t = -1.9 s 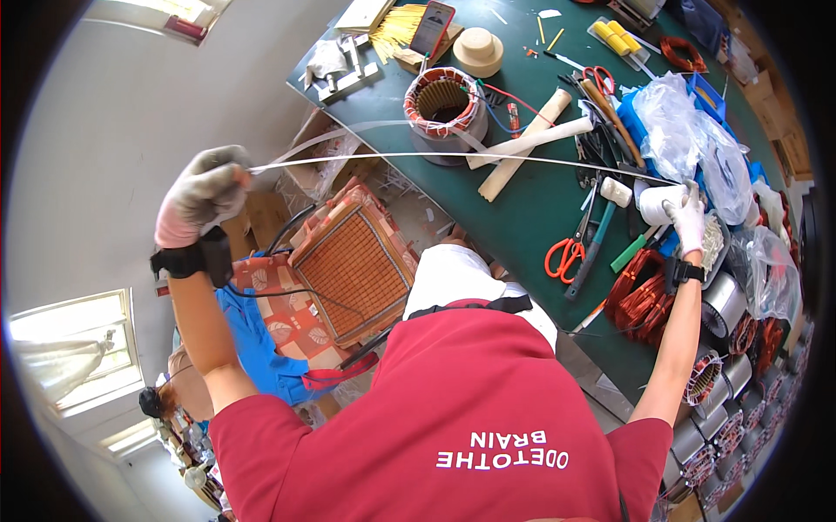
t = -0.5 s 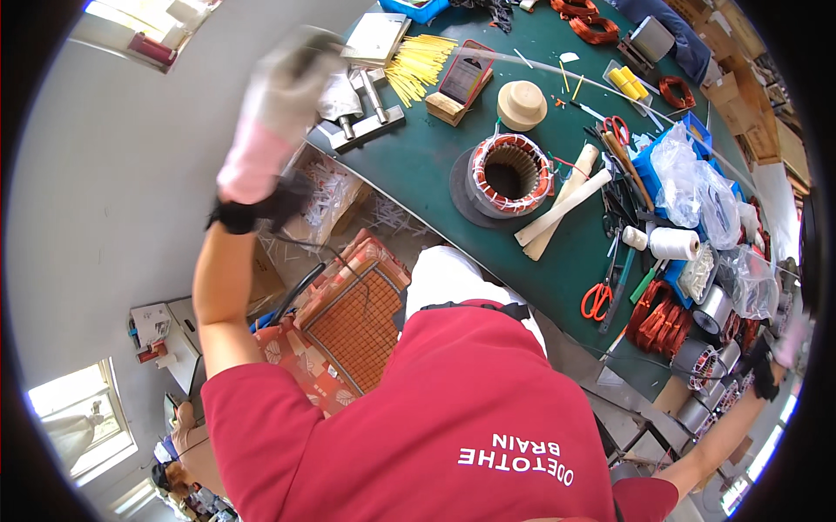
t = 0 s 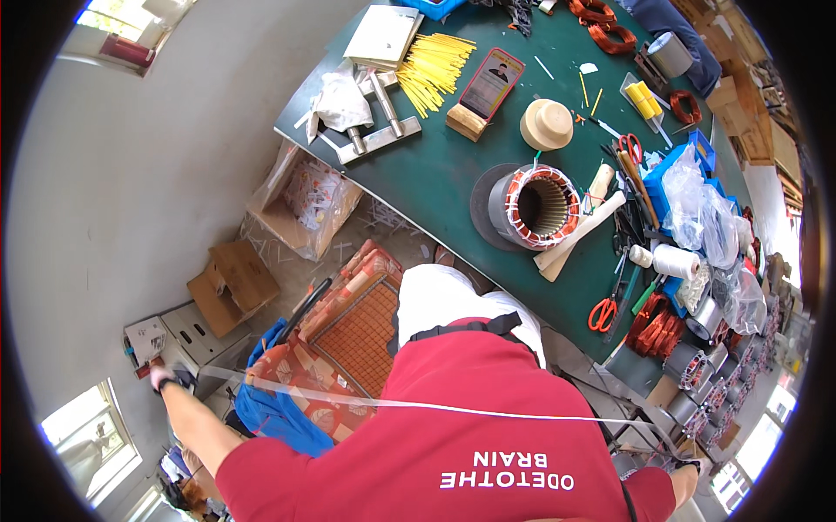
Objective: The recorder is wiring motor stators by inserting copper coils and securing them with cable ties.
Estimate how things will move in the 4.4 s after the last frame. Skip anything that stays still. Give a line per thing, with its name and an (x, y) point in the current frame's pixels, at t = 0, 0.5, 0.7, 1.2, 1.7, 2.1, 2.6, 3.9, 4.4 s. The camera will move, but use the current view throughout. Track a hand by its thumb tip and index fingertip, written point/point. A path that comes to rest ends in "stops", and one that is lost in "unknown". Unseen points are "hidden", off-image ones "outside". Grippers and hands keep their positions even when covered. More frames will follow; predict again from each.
white binding cord: (438, 407) (545, 290) (592, 256) (623, 328) (632, 259) (626, 276) (636, 289) (585, 316) (590, 315)
orange-handled scissors: (606, 308) (606, 308) (606, 308) (606, 308) (602, 297) (593, 311) (654, 334) stops
left hand: (159, 369)/(148, 360) (329, 208)/(337, 181) (593, 292)/(596, 264) (598, 302)/(591, 302) (608, 224)/(608, 230) (621, 249)/(619, 251) (634, 285)/(632, 287) (576, 269)/(580, 258) (579, 295)/(585, 294)
right hand: (694, 318)/(708, 282) (689, 250)/(697, 234) (605, 252)/(608, 236) (593, 279)/(602, 258) (582, 308)/(591, 297) (575, 317)/(590, 296) (644, 328)/(616, 311) (611, 294)/(605, 284) (604, 298)/(599, 288)

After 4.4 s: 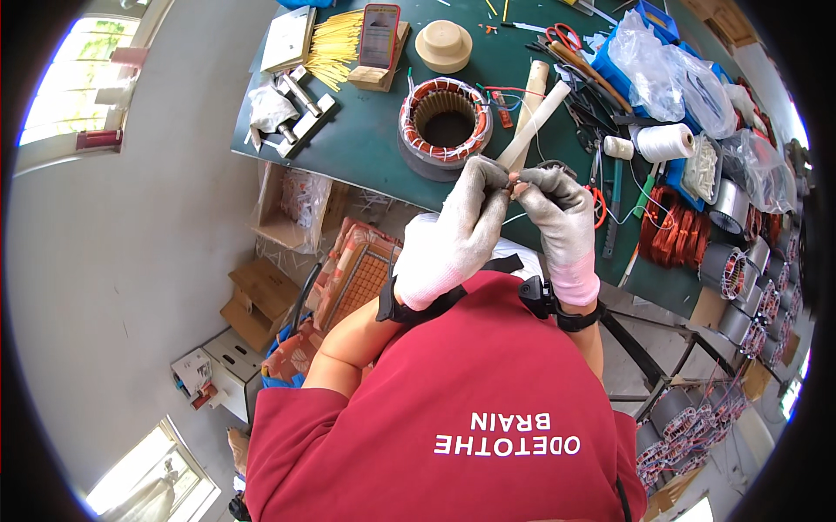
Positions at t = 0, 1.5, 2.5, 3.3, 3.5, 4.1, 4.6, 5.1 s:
white binding cord: (515, 217) (492, 147) (497, 235) (496, 227) (490, 206) (484, 204) (488, 207) (467, 204)
metal lacing needle: (512, 184) (585, 155) hidden (502, 187) hidden hidden hidden hidden
left hand: (496, 197)/(501, 194) (354, 128)/(370, 125) (360, 198)/(377, 196) (478, 173)/(486, 183) (481, 192)/(479, 193) (481, 207)/(481, 204) (474, 207)/(477, 196) (452, 202)/(453, 196)
right hand: (520, 189)/(512, 180) (615, 162)/(608, 155) (586, 199)/(587, 196) (508, 195)/(506, 188) (502, 207)/(501, 205) (492, 196)/(487, 195) (499, 194)/(491, 197) (485, 193)/(486, 197)

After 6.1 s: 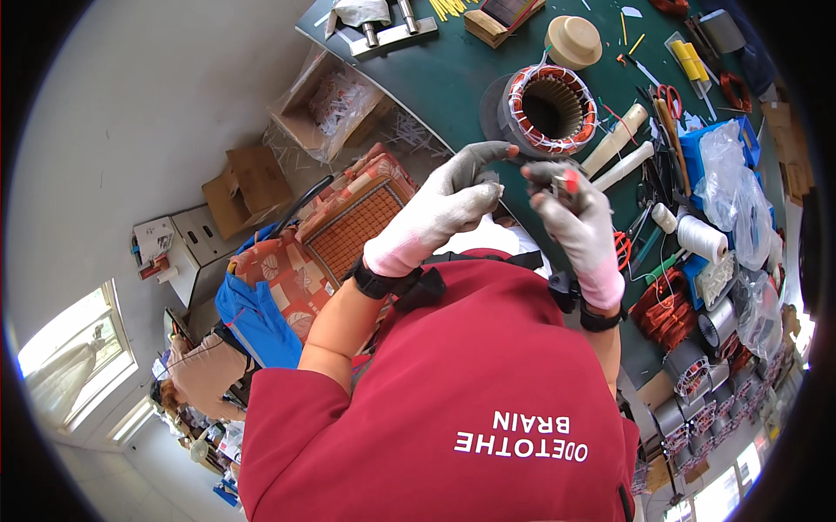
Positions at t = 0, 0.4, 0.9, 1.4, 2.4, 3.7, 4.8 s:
white binding cord: (502, 189) (499, 202) (479, 191) (473, 187) (481, 187) (499, 191) (506, 202)
red lighter: (566, 185) (539, 185) (508, 206) (501, 205) (504, 206) (515, 210) (527, 207)
left hand: (499, 188)/(510, 154) (500, 200)/(498, 197) (464, 200)/(465, 193) (459, 196)/(459, 186) (466, 196)/(468, 188) (487, 196)/(488, 193) (500, 208)/(500, 204)
right hand: (540, 199)/(533, 188) (508, 196)/(506, 197) (510, 169)/(499, 228) (496, 170)/(481, 225) (501, 171)/(483, 229) (549, 177)/(495, 235) (550, 171)/(514, 225)

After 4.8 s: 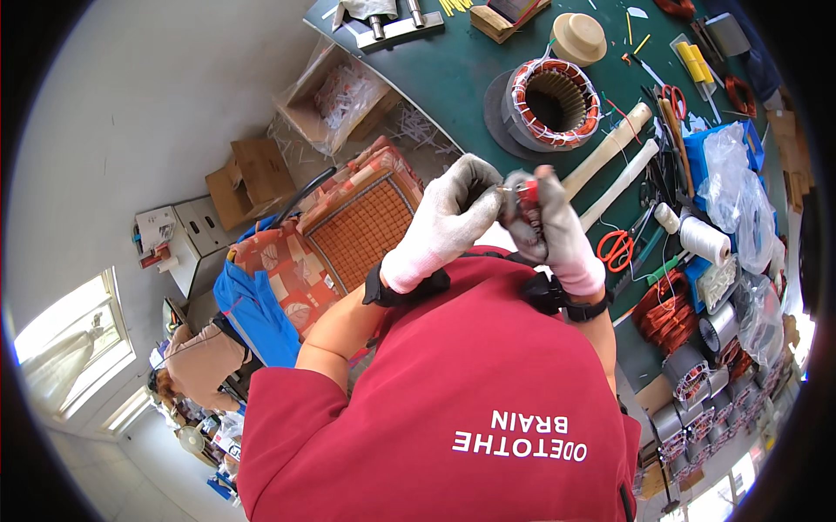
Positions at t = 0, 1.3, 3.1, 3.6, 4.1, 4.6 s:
white binding cord: (504, 189) (572, 241) (584, 315) (571, 299) (556, 283) hidden
red lighter: (528, 200) (549, 236) (628, 164) hidden hidden hidden
chair with orange patterned cushion: (355, 232) (355, 232) (287, 218) (423, 293) (388, 226) (399, 217)
left hand: (499, 195)/(499, 192) (559, 244)/(563, 239) (271, 199)/(277, 191) (177, 115)/(190, 111) (308, 203)/(314, 206) (356, 159)/(358, 163)
right hand: (549, 158)/(513, 214) (591, 232)/(576, 272) (631, 375)/(631, 368) unknown

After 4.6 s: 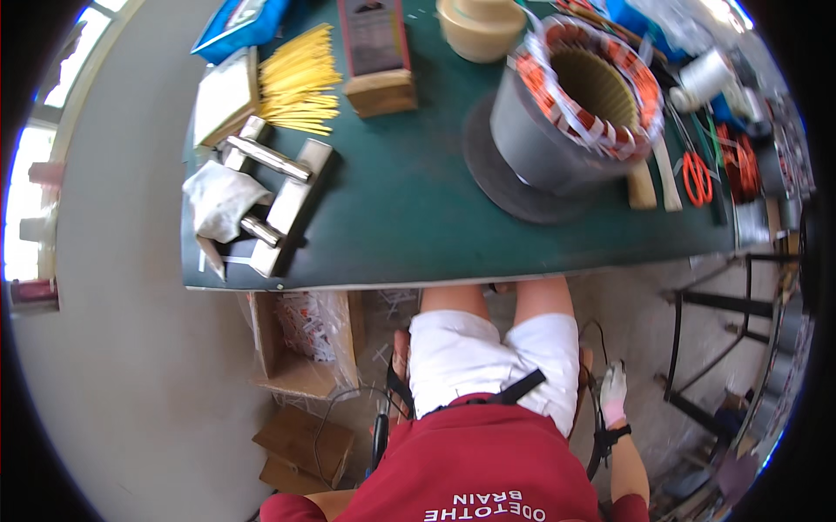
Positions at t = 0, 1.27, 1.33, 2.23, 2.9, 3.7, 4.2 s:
white binding cord: hidden (530, 461) (515, 513) (667, 377) (606, 250) (611, 254) (604, 219)
motor stator with copper coils: (575, 115) (575, 115) (575, 115) (575, 115) (575, 115) (572, 117) (512, 137)
chair with orange patterned cushion: (490, 385) (415, 414) stops
right hand: (608, 375)/(612, 365) (721, 451)/(707, 441) (671, 513)/(664, 509) (723, 295)/(729, 286) (627, 195)/(616, 191) (571, 106)/(558, 93) (613, 161)/(602, 164)

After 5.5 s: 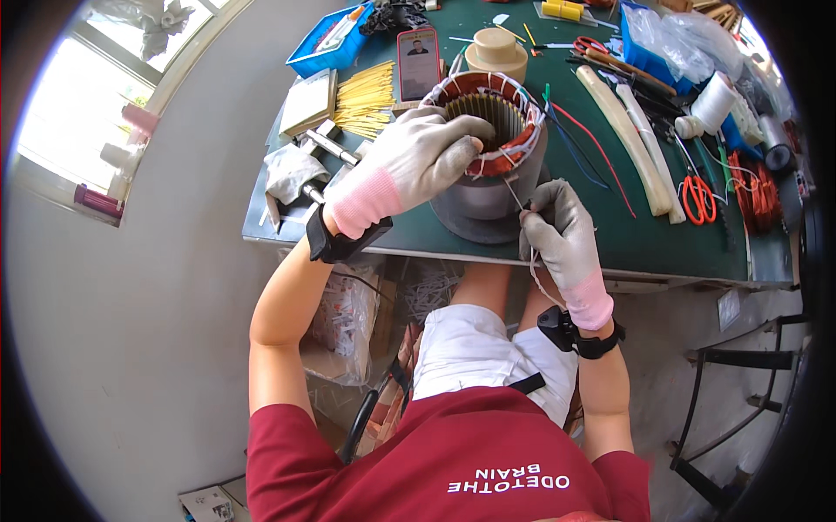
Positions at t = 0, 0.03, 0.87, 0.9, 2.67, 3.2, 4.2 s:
white binding cord: (536, 271) (536, 271) (605, 242) (614, 256) (527, 202) (520, 211) (534, 226)
motor stator with copper coils: (486, 141) (486, 141) (467, 137) (472, 136) stops
left hand: (477, 153)/(476, 142) (479, 147)/(479, 141) (495, 183)/(524, 155) (495, 183)/(523, 161) (498, 227)/(502, 213) (502, 242)/(504, 222) (471, 159)/(475, 138)
right hand: (527, 212)/(535, 206) (526, 208)/(533, 201) (724, 333)/(719, 317) (725, 368)/(723, 357) (535, 202)/(533, 182) (522, 232)/(523, 225) (565, 240)/(568, 223)

